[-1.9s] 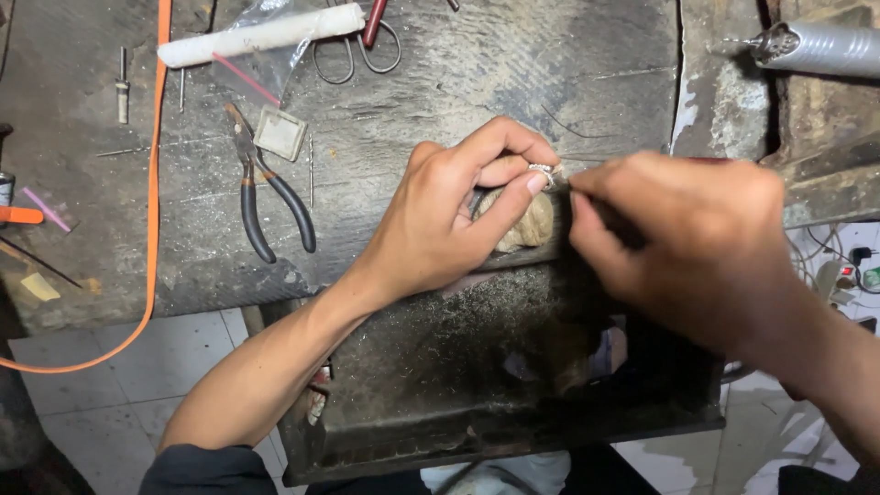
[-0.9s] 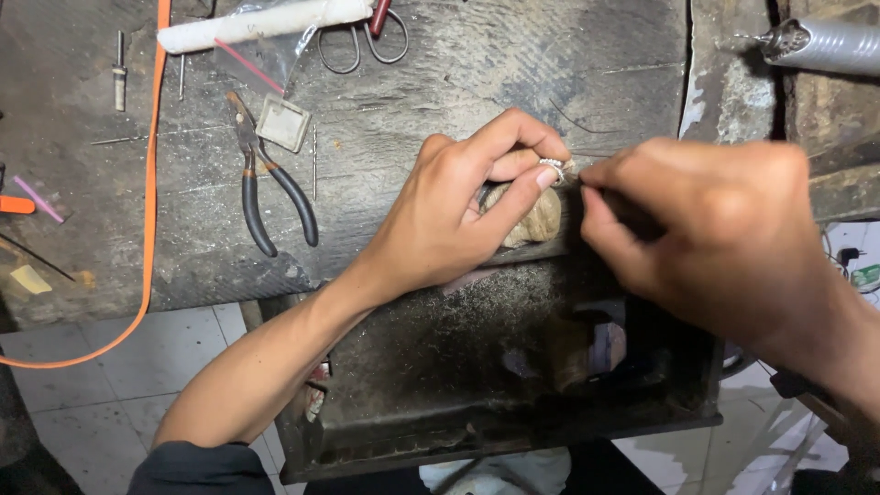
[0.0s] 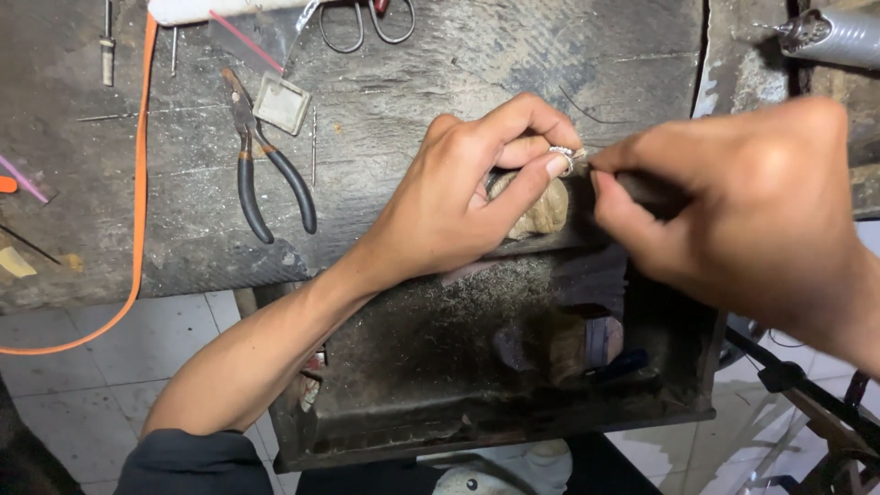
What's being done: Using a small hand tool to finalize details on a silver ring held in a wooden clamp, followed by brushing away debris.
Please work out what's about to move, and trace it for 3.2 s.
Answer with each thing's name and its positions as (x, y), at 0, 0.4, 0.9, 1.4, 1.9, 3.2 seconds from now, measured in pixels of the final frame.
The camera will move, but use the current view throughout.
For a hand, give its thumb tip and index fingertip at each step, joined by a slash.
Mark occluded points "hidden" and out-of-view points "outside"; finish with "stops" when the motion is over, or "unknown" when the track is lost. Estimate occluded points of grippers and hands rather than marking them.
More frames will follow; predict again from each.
silver ring: (562, 158) (560, 158) (572, 167) (580, 167) (572, 171) (574, 173)
flat-tipped tool with dark cylindrical handle: (649, 193) (641, 201) (654, 165) (642, 148) (632, 159) (645, 208)
left hand: (556, 161)/(567, 155) (558, 162)/(569, 155) (560, 166)/(588, 154) (571, 192)/(559, 178) (571, 190)/(562, 150) (569, 188)/(559, 148)
right hand: (595, 167)/(602, 177) (581, 179)/(599, 180) (597, 168)/(607, 159) (601, 141)/(600, 154) (600, 148)/(592, 152) (621, 192)/(634, 144)

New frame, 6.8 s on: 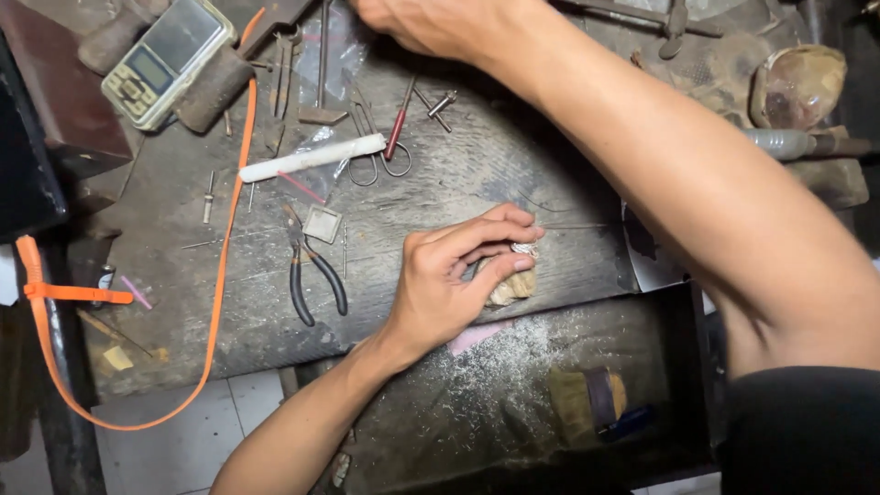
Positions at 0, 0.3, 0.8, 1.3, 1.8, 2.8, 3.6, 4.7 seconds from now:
pointed tool with bulb-shaped wooden handle: hidden hidden (593, 263) (595, 267) (593, 266) (574, 268) (541, 263) (584, 281)
left hand: (533, 258)/(532, 237) (530, 261)/(527, 240) (531, 262)/(523, 251) (519, 258)/(524, 253) (518, 258)/(521, 253) (513, 256)/(511, 261) stops

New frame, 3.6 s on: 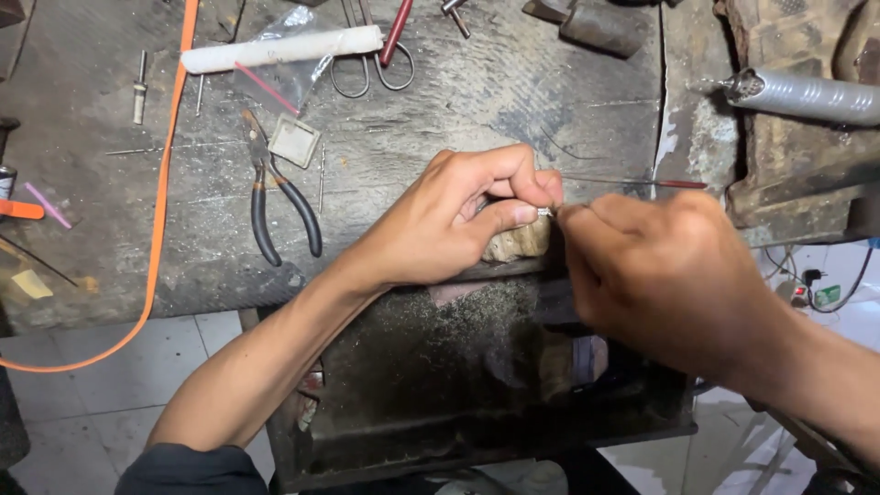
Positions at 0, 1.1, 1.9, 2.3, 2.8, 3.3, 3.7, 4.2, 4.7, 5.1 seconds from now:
pointed tool with bulb-shaped wooden handle: (564, 217) (615, 245) (609, 241) (609, 246) (609, 246) (604, 247) (598, 243) (614, 227) (613, 230) (607, 237)
right hand: (586, 222)/(609, 266) (573, 228)/(571, 223) (572, 216)/(560, 211) (569, 215)/(573, 227) (571, 211)/(586, 244) (570, 218)/(569, 223) (570, 215)/(576, 233) (565, 209)/(573, 225) (570, 210)/(583, 232) (567, 212)/(587, 234)

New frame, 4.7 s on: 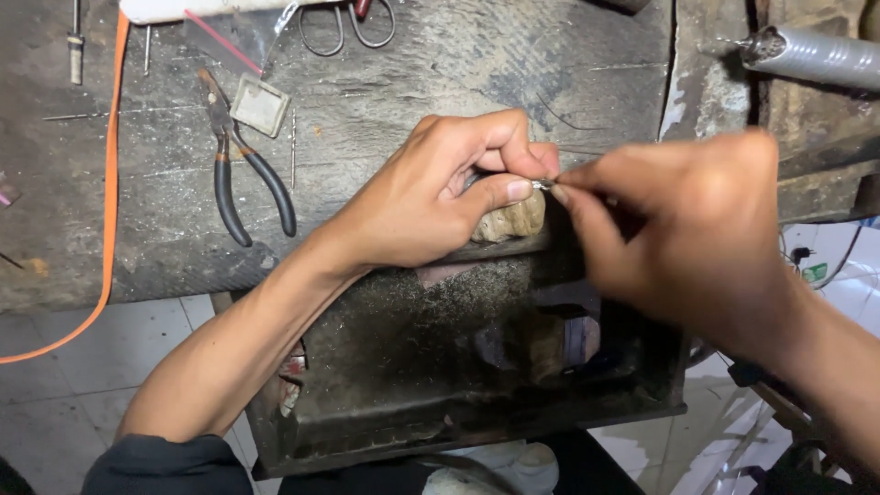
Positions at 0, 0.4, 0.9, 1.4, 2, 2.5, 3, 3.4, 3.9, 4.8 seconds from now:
pointed tool with bulb-shaped wooden handle: (612, 209) (604, 218) (599, 202) (621, 208) (598, 216) (604, 226) (611, 213) (612, 220) (611, 218) hidden
left hand: (525, 181)/(520, 185) (527, 181)/(521, 188) (524, 183)/(521, 189) (533, 184)/(528, 183) (535, 181)/(540, 179) (540, 190)/(537, 185) (537, 191)/(535, 190) (536, 190)/(536, 186) (533, 190)/(531, 187) (527, 189)/(519, 194)
right hand: (566, 188)/(579, 212) (563, 190)/(583, 214) (566, 198)/(604, 239) (581, 190)/(584, 191) (590, 194)/(577, 179) (591, 190)/(565, 190) (578, 187)/(566, 194) (581, 186)/(565, 187) (578, 186)/(565, 192) (559, 192)/(578, 229)

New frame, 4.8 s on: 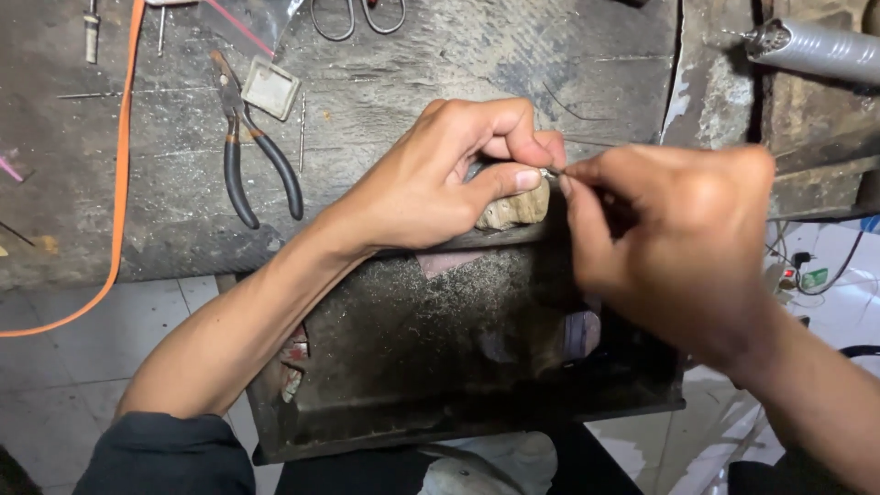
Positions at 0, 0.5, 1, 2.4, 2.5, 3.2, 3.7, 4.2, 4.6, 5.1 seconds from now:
silver ring: (546, 173) (545, 175) (545, 178) (539, 147) (533, 149) (534, 176) (448, 337) (454, 313) (466, 308) (533, 316)
wide brush with yellow handle: (571, 336) (571, 336) (571, 336) (571, 336) (571, 336) (563, 344) (574, 340) (588, 337) (553, 287) (672, 293)
left hand: (536, 174)/(527, 179) (538, 175)/(527, 179) (538, 172)/(530, 177) (545, 177)/(520, 131) (547, 173)/(515, 130) (545, 192)/(522, 163) (458, 325)/(457, 315) (446, 307)/(443, 302) (429, 319)/(446, 335) (509, 294)/(447, 361)
right hand: (567, 179)/(584, 215) (569, 179)/(602, 226) (569, 184)/(582, 197) outside (630, 78)/(614, 76) (541, 363)/(583, 332) (581, 355)/(576, 340) (571, 340)/(590, 330) (576, 313)/(581, 291) (662, 302)/(702, 314)

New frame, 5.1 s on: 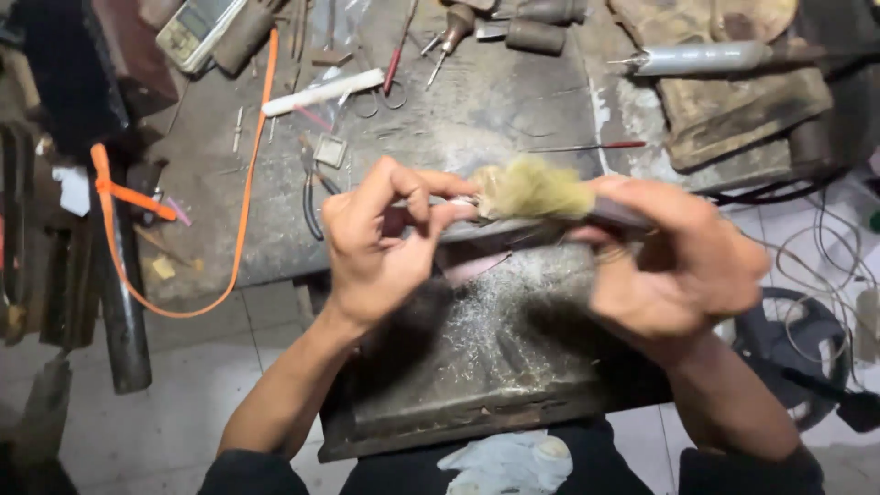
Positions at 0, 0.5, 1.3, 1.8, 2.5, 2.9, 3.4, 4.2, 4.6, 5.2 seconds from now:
silver ring: (465, 201) (510, 147) (505, 143) (504, 144) (504, 146) (501, 143) (492, 140) (497, 143) stops
wide brush with yellow handle: (577, 201) (545, 69) (540, 41) stops
left hand: (454, 197)/(415, 224) (516, 156)/(507, 122) (513, 154)/(501, 124) (512, 157)/(501, 128) (512, 160)/(500, 136) (510, 161)/(497, 136) (494, 146)/(488, 117) (503, 162)/(491, 131) (505, 165)/(492, 133) (504, 167)/(479, 153)
right hand: (562, 200)/(572, 189) (553, 55)/(571, 14) (556, 143)/(532, 142) (531, 138)/(517, 147) (529, 119)/(529, 106) (531, 111)/(518, 105) (513, 147)/(508, 141) (515, 160)/(509, 155) (517, 161)/(511, 156) (520, 157)/(516, 158)

